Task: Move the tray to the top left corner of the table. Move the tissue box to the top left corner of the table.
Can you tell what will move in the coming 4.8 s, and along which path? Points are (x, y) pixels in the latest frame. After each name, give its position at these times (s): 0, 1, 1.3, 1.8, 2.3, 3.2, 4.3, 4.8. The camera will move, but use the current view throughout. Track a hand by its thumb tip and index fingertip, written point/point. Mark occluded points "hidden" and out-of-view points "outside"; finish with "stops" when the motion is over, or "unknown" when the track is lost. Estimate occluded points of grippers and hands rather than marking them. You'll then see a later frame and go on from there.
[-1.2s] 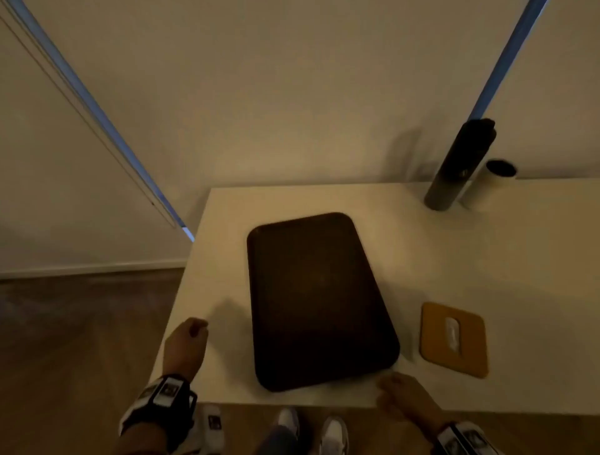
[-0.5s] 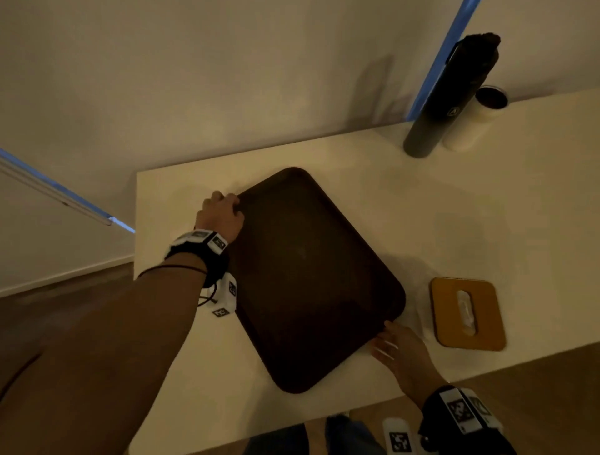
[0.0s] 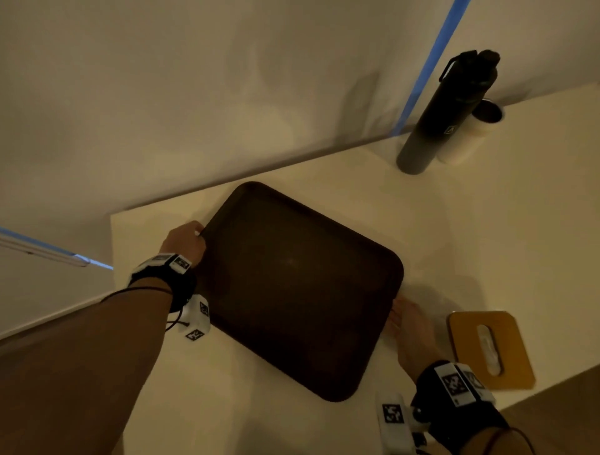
dark brown tray: (292, 284) (300, 223) (299, 221) (301, 222) (305, 218) stops
tissue box with wooden lid: (490, 350) (490, 350) (490, 350) (490, 350) (490, 350) (470, 343) (139, 234) (129, 223)
left hand: (198, 236)/(202, 231) (211, 248)/(217, 245) (211, 248)/(217, 245) (210, 245)/(209, 241) (332, 268)/(333, 266) (452, 318)/(444, 313) (96, 219)/(112, 221) (93, 211)/(106, 213)
right hand: (393, 301)/(384, 295) (373, 169)/(371, 164) (370, 167)/(367, 161) (374, 166)/(380, 158) (462, 243)/(454, 233) (519, 361)/(505, 347) (161, 229)/(168, 225) (150, 218)/(157, 217)

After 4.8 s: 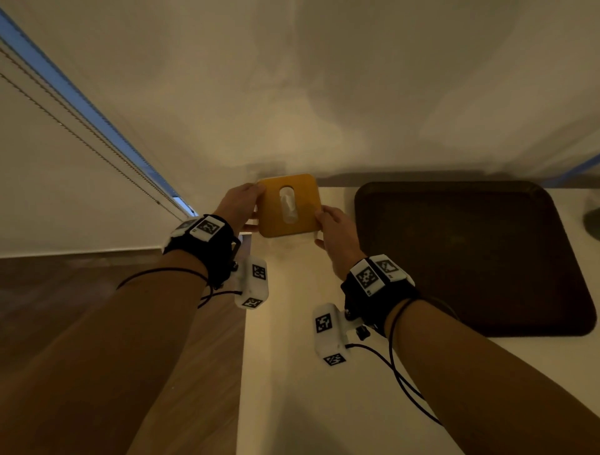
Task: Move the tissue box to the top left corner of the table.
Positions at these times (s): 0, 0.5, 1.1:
left hand: (265, 184)/(269, 188) (258, 214)/(260, 212) (253, 209)/(256, 207)
right hand: (318, 209)/(315, 206) (324, 219)/(319, 210) (318, 212)/(313, 212)

